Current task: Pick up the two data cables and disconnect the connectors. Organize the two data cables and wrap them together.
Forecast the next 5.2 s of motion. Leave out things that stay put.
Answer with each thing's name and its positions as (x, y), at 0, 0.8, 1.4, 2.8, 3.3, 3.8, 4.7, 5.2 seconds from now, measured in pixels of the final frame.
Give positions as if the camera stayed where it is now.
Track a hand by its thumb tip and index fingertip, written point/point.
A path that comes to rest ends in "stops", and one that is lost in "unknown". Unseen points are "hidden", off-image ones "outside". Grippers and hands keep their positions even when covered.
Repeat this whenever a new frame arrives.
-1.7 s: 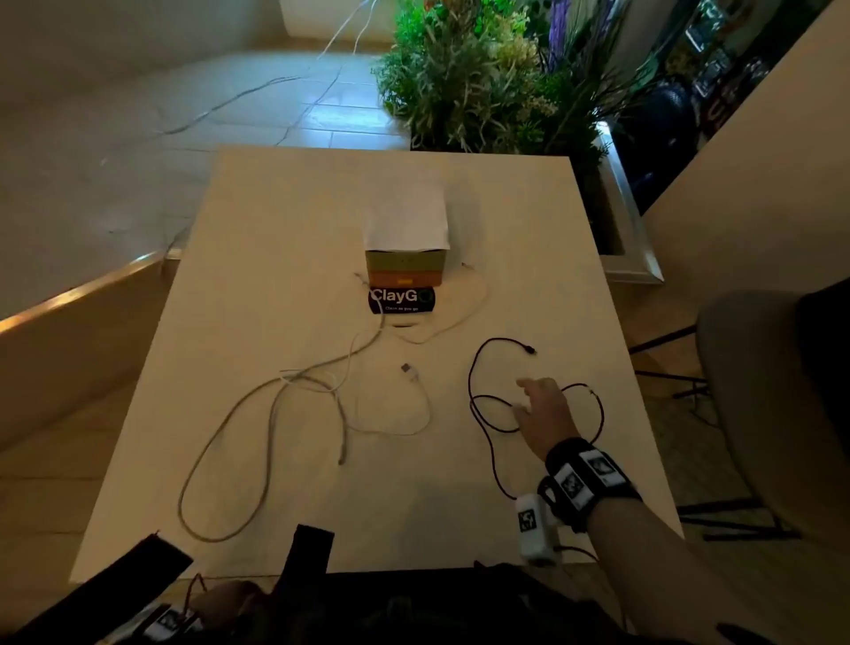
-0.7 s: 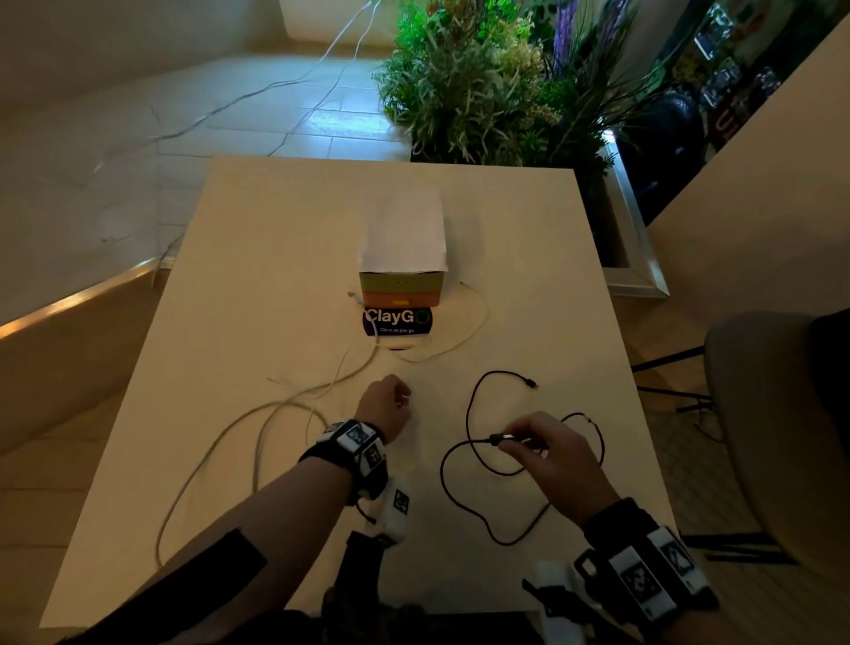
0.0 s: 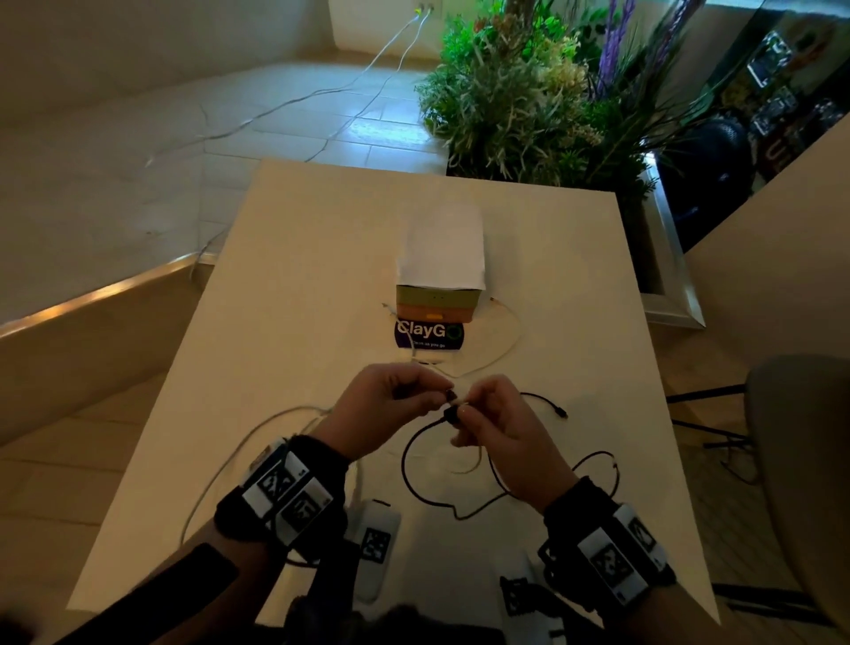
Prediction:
black data cable: (471, 508) (483, 447) (493, 463) (487, 519) (486, 489) (496, 524) (496, 320) (499, 360)
thin white data cable: (458, 459) (454, 357) (462, 363) (408, 458) (428, 480) (452, 500) (493, 339) (513, 358)
thick light grey data cable: (266, 423) (365, 417) (413, 403) (380, 480) (401, 480) (438, 497) (485, 380) (499, 377)
left hand: (442, 401)/(454, 392) (393, 312)/(388, 310) (412, 324)/(410, 312) (447, 356)/(453, 331) (460, 334)/(478, 357) (451, 313)/(445, 363) (361, 358)/(344, 402) (310, 424)/(287, 437)
right hand: (463, 411)/(468, 408) (488, 390)/(492, 390) (494, 391)/(496, 388) (501, 366)/(499, 366) (471, 336)/(464, 331) (425, 428)/(415, 456) (563, 266)/(568, 279) (586, 292)/(605, 270)

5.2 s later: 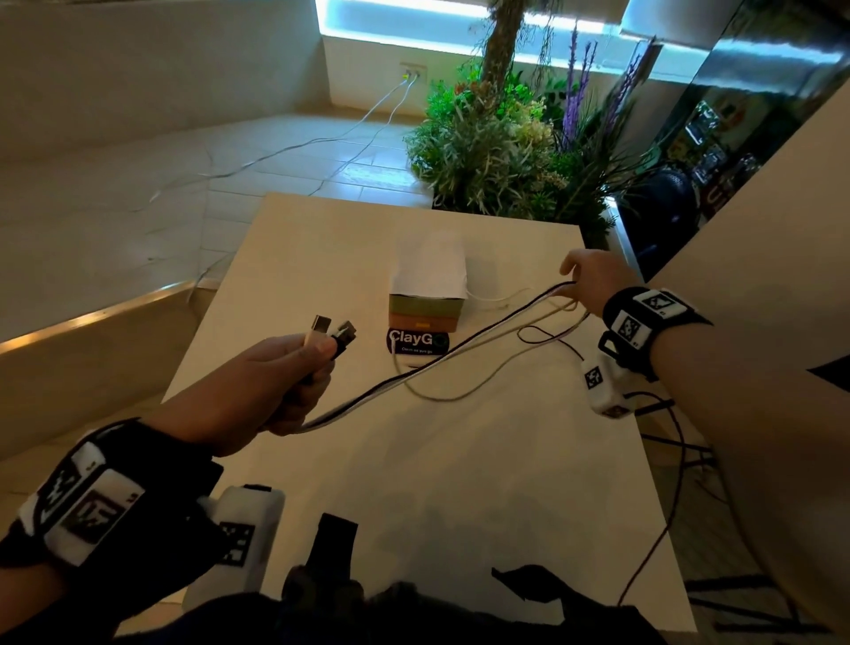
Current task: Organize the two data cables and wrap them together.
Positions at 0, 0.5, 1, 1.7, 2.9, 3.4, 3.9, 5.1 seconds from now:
black data cable: (478, 334) (447, 327) (442, 369) (445, 339) (397, 382) (391, 371) (392, 423) (414, 365)
thin white data cable: (489, 330) (458, 313) (475, 346) (498, 321) (494, 364) (499, 331) (405, 431) (428, 370)
thick light grey data cable: (478, 348) (452, 352) (442, 388) (446, 352) (417, 390) (411, 374) (430, 433) (428, 380)
left hand: (338, 345)/(312, 376) (342, 319)/(329, 361) (246, 301)/(235, 342) (274, 335)/(265, 367) (233, 360)/(226, 390) (213, 361)/(202, 401) (255, 343)/(248, 373) (241, 236)/(222, 290)
right hand: (550, 294)/(565, 276) (510, 315)/(506, 304) (534, 388)/(524, 344) (593, 266)/(580, 275) (545, 334)/(553, 330) (613, 267)/(611, 286) (579, 304)/(576, 280) (501, 371)/(513, 368)

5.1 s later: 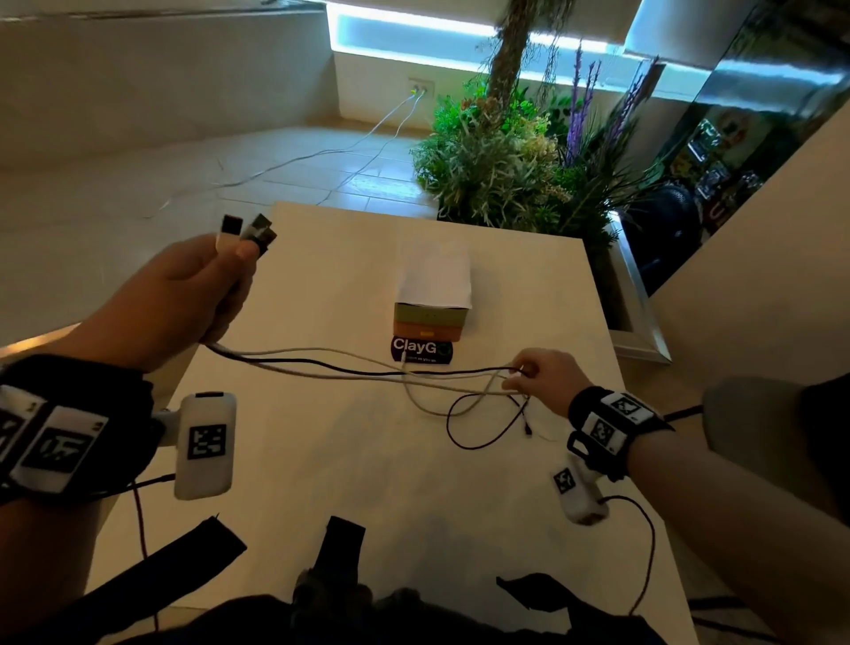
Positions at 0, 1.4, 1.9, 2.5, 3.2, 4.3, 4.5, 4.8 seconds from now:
black data cable: (418, 372) (434, 335) (471, 328) (462, 314) (433, 359) (516, 416) (480, 390) (523, 369)
thin white data cable: (432, 378) (416, 439) (452, 443) (448, 310) (453, 345) (530, 412) (520, 411) (435, 413)
thick light grey data cable: (432, 387) (403, 448) (440, 462) (462, 321) (447, 373) (536, 435) (547, 425) (530, 357)
left hand: (257, 244)/(235, 295) (209, 263)/(195, 315) (400, 235)/(392, 277) (289, 140)/(268, 203) (339, 229)/(321, 277) (394, 338)/(401, 369) (372, 300)/(394, 337) (438, 447)/(422, 459)
right hand: (503, 380)/(516, 377) (575, 309)/(565, 317) (362, 381)/(347, 371) (527, 330)/(528, 341) (507, 358)/(491, 336) (426, 409)/(427, 426) (431, 419)/(434, 441) (444, 410)/(462, 422)

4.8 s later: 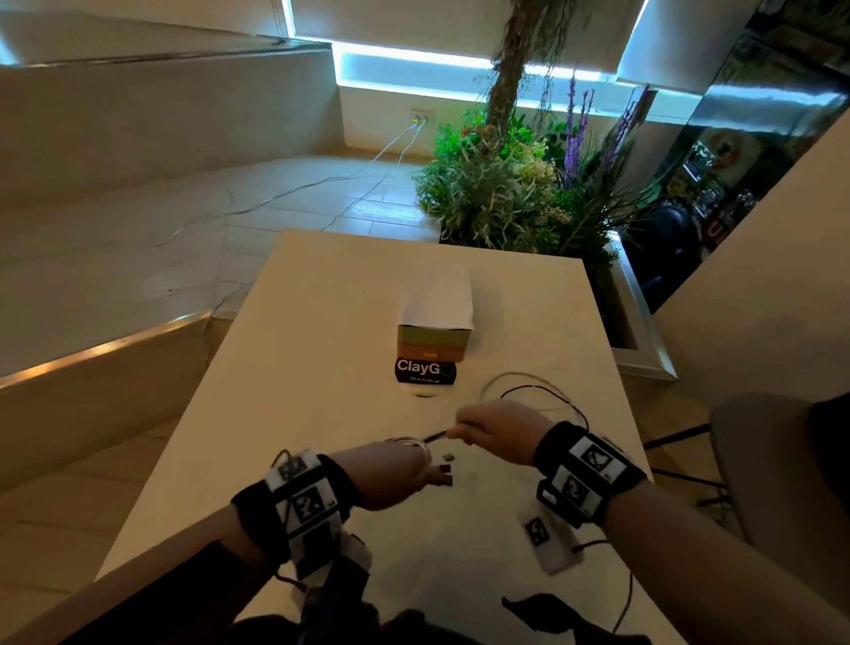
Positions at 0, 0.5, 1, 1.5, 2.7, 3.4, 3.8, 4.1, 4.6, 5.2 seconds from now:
black data cable: (525, 388) (503, 402) (426, 416) (432, 436) (406, 419) (413, 436) (448, 493) (449, 489) (387, 360) (453, 395)
thin white data cable: (438, 434) (473, 498) (420, 486) (439, 432) (400, 424) (416, 430) (446, 486) (446, 482) (387, 357) (440, 382)
thick light grey data cable: (531, 376) (543, 449) (460, 478) (428, 431) (400, 424) (416, 430) (446, 486) (446, 482) (384, 357) (440, 385)
left hand: (442, 467)/(426, 480) (408, 366)/(423, 390) (385, 327)/(399, 356) (428, 471)/(401, 490) (408, 468)/(400, 454) (416, 380)/(416, 415) (468, 508)/(448, 531) (469, 504)/(450, 525) (422, 357)/(400, 386) (450, 367)/(445, 409)
right hand: (447, 430)/(465, 442) (423, 407)/(422, 423) (423, 422)/(419, 421) (449, 432)/(456, 444) (448, 413)/(455, 429) (430, 468)/(425, 473) (455, 485)/(462, 494) (445, 463)/(443, 465) (426, 430)/(419, 466) (445, 338)/(414, 374)

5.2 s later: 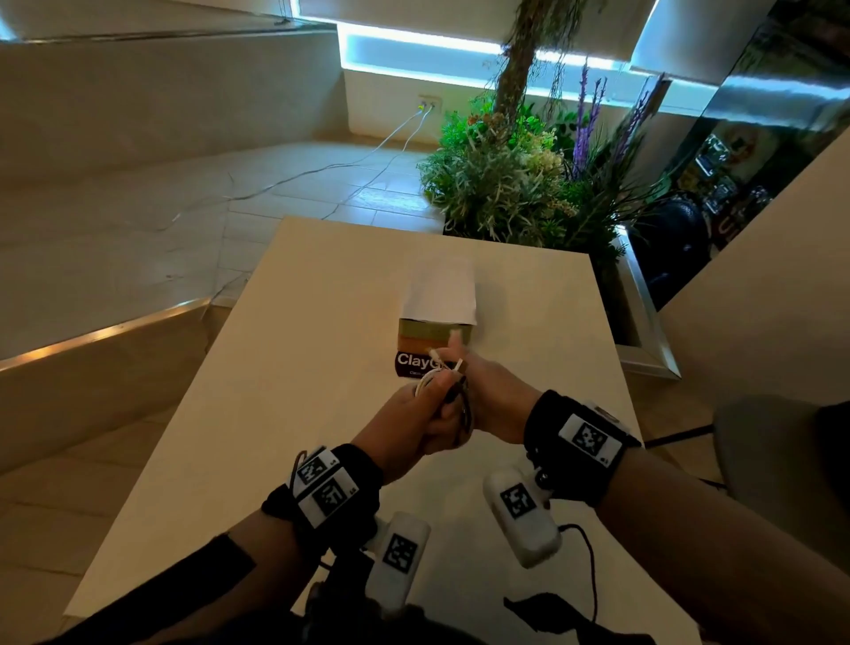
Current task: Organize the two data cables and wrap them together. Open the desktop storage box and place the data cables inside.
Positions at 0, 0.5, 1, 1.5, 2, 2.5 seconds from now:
black data cable: (454, 396) (435, 436) (435, 431) (502, 425) (518, 421) (519, 425)
thin white data cable: (441, 382) (438, 440) (435, 431) (502, 425) (518, 421) (519, 425)
thick light grey data cable: (441, 386) (438, 445) (435, 431) (502, 425) (518, 421) (519, 425)
orange storage box drawer: (425, 346) (425, 346) (425, 346) (425, 346) (434, 343) (433, 364)
left hand: (452, 368)/(446, 411) (419, 368)/(420, 415) (441, 416)/(427, 413) (425, 362)/(429, 370) (431, 353)/(438, 353) (428, 394)/(438, 392)
right hand: (447, 337)/(414, 372) (442, 402)/(415, 413) (452, 419)/(435, 415) (519, 431)/(509, 421) (534, 427)/(526, 416) (534, 431)/(524, 420)

